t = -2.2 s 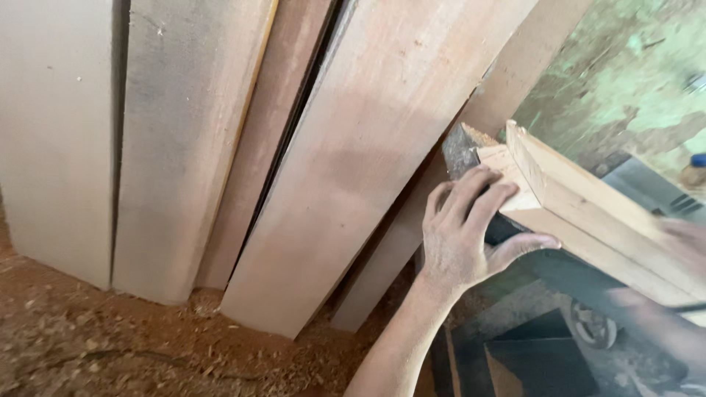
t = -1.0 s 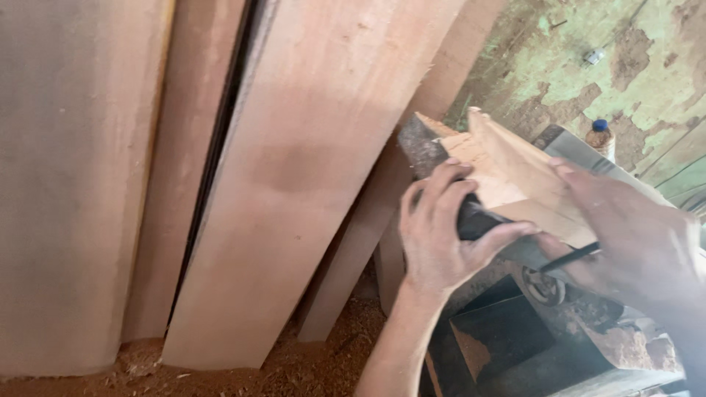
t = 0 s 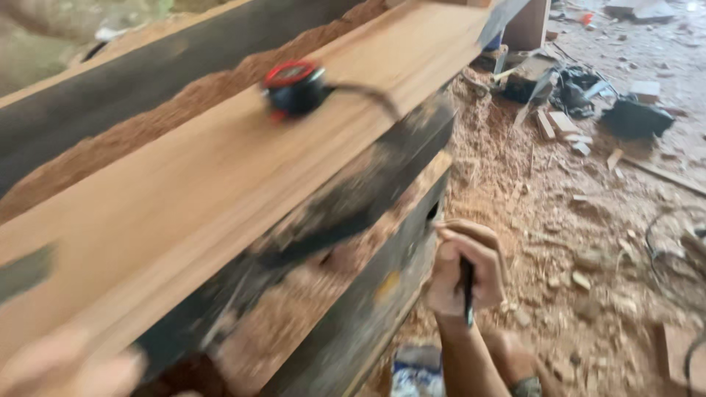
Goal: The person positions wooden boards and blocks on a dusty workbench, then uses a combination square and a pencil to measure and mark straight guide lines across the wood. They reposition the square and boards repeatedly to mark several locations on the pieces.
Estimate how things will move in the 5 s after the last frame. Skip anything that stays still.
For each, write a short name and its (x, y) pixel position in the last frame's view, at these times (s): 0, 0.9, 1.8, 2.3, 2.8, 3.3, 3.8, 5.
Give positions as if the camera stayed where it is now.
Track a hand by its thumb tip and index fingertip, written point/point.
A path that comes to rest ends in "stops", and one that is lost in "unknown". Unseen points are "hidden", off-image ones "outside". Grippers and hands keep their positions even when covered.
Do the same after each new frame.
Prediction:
long wooden board with mitred ends: (143, 215) (143, 215) outside outside outside outside outside (135, 205)
black pencil: (468, 289) (477, 138) (480, 95) (477, 94) (481, 90) (482, 84) (478, 88) (466, 190)
right hand: (451, 241)/(449, 233) (460, 120)/(458, 125) (454, 78)/(456, 53) (449, 77)/(450, 62) (454, 75)/(452, 61) (457, 70)/(450, 62) (454, 75)/(446, 66) (446, 173)/(444, 170)

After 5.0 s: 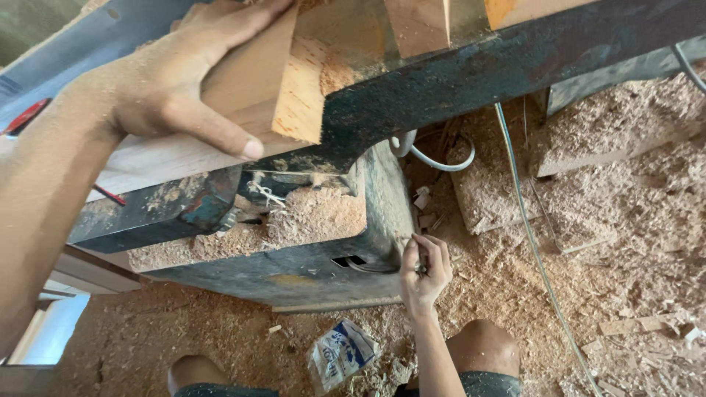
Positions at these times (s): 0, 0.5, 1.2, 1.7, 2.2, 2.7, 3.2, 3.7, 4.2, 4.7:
long wooden board with mitred ends: (221, 94) (200, 101) (200, 101) (200, 101) (148, 71) (126, 79) (105, 132) stops
black pencil: (421, 265) (448, 285) (91, 274) outside outside outside outside (103, 370) (152, 380) (197, 370)
left hand: (248, 162)/outside (12, 210)/outside outside outside outside outside outside outside outside outside
right hand: (414, 226)/(416, 221) (435, 234)/(434, 237) unknown

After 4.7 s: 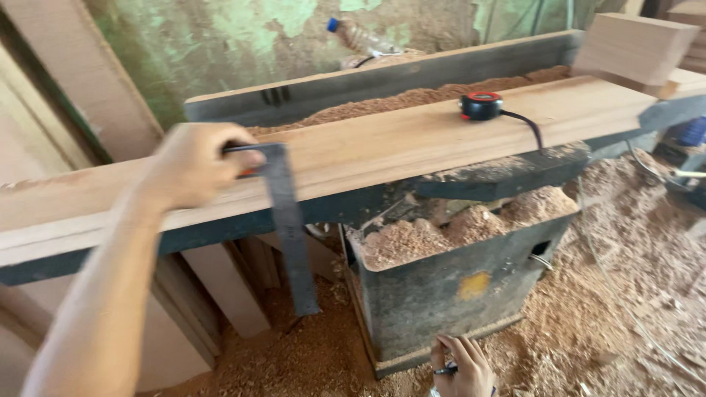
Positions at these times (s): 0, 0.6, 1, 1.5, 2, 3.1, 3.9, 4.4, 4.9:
metal square with orange handle: (278, 182) (319, 174) (322, 176) (319, 175) (318, 174) (335, 173) (339, 174) (341, 173) (325, 175)
black pencil: (447, 369) (463, 368) (480, 349) (450, 315) (384, 227) (426, 223) (607, 181) (673, 124) (667, 131)
left hand: (256, 161)/(254, 166) (305, 161)/(292, 150) (297, 174)/(294, 148) (294, 177)/(291, 156) (296, 176)/(293, 157) (312, 171)/(307, 148) (313, 174)/(309, 147) (312, 172)/(307, 149) (295, 175)/(291, 154)
right hand: (438, 341)/(440, 335) (453, 348)/(454, 342) (478, 332)/(462, 333) (440, 305)/(436, 292) (374, 227)/(375, 205) (422, 217)/(418, 195) (600, 153)/(577, 164) (647, 105)/(649, 97) (640, 117)/(637, 116)

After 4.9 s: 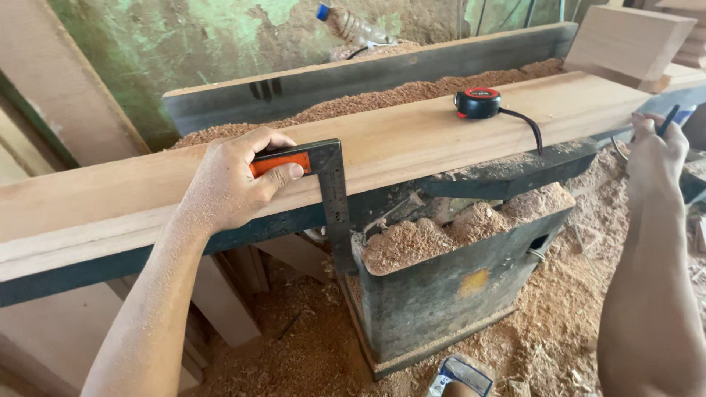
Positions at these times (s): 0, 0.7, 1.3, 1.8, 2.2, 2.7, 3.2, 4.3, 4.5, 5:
long wooden board with mitred ends: (353, 143) (353, 143) (353, 143) (353, 143) (353, 143) (353, 143) (353, 143) (328, 160) (328, 163) (348, 178)
metal square with orange handle: (331, 173) (334, 170) (334, 172) (333, 172) (330, 178) (366, 357) outside (625, 240) (661, 186) (695, 252)
black pencil: (666, 121) (547, 258) (428, 235) (388, 231) (471, 216) hidden hidden hidden hidden hidden
left hand: (297, 174)/(292, 150) (303, 171)/(296, 147) (302, 170)/(293, 151) (306, 173)/(295, 148) (294, 183)/(288, 162) (329, 354)/(329, 353) (512, 120)/(496, 108) (378, 231)/(398, 150) (373, 227)/(396, 146) (375, 236)/(407, 166)
right hand: (640, 108)/(636, 107) (553, 255)/(533, 238) (419, 232)/(418, 211) (375, 217)/(367, 207) (455, 209)/(440, 206) outside outside (655, 271)/outside (689, 218)/outside outside

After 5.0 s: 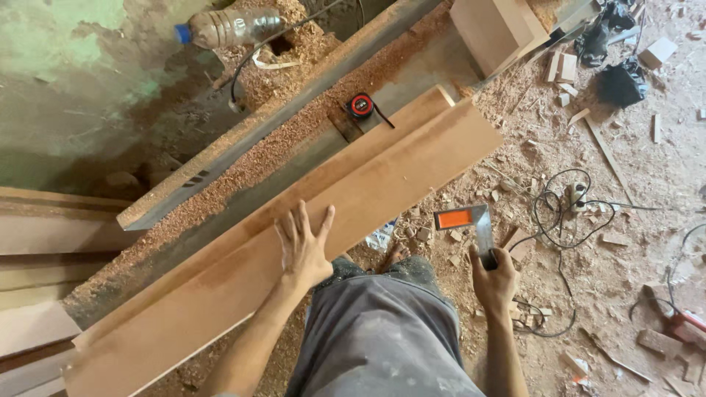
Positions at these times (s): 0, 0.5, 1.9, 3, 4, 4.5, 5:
long wooden board with mitred ends: (300, 251) (268, 207) (270, 224) (260, 218) (276, 222) (279, 221) (284, 225)
metal square with orange handle: (478, 222) (480, 199) (259, 222) (261, 221) (279, 214) stops
black pencil: hidden hidden (336, 267) (284, 220) (313, 223) (302, 213) (331, 259)
left hand: (323, 259)/(330, 204) (294, 226)/(254, 172) (250, 218)/(236, 203) (260, 219)/(244, 203) (277, 214)/(262, 196) stops
right hand: (471, 250)/(484, 258) (473, 230)/(486, 241) (335, 265)/(334, 262) (276, 217)/(277, 209) (304, 218)/(304, 212) (295, 210)/(295, 202) (322, 256)/(322, 253)

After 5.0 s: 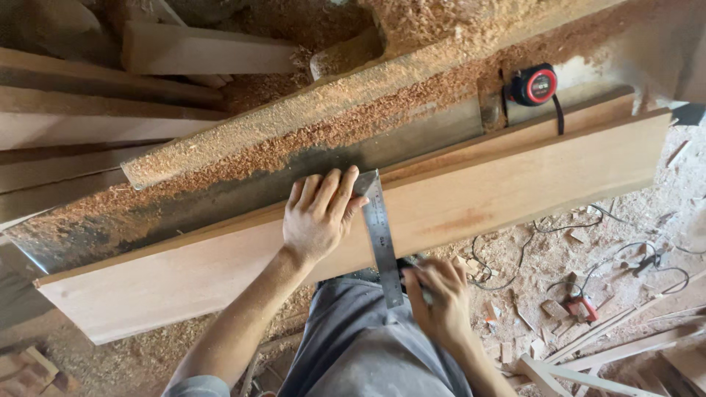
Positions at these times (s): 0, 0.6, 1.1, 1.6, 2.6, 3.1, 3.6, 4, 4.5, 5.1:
long wooden board with mitred ends: (375, 226) (366, 236) (357, 213) (383, 294) (360, 233) (464, 141) stops
long wooden board with mitred ends: (397, 174) (397, 174) (397, 174) (350, 210) (401, 210) (364, 228) (356, 222) (359, 210) (377, 233) (377, 233)
metal square with orange handle: (374, 206) (412, 227) (461, 160) (368, 187) (387, 193) (384, 217) (376, 214) (393, 247) (388, 356) (350, 272)
black pencil: (419, 282) (461, 212) (524, 152) (396, 149) (415, 151) (409, 182) (392, 189) (416, 214) (517, 391) (359, 302)
left hand: (365, 201)/(354, 168) (397, 252)/(370, 207) (372, 248)/(400, 183) (400, 313)/(424, 275) (372, 268)/(385, 207) (343, 277)/(344, 257) (314, 264)/(304, 205) (313, 267)/(295, 207) (305, 329)/(367, 328) (341, 312)/(345, 281)
right hand: (407, 272)/(407, 267) (428, 243)/(439, 219) (477, 187)/(497, 172) (386, 199)/(377, 159) (416, 250)/(389, 161) (400, 270)/(392, 194) (388, 256)/(378, 192) (405, 249)/(406, 229) (427, 379)/outside (349, 299)/(338, 298)

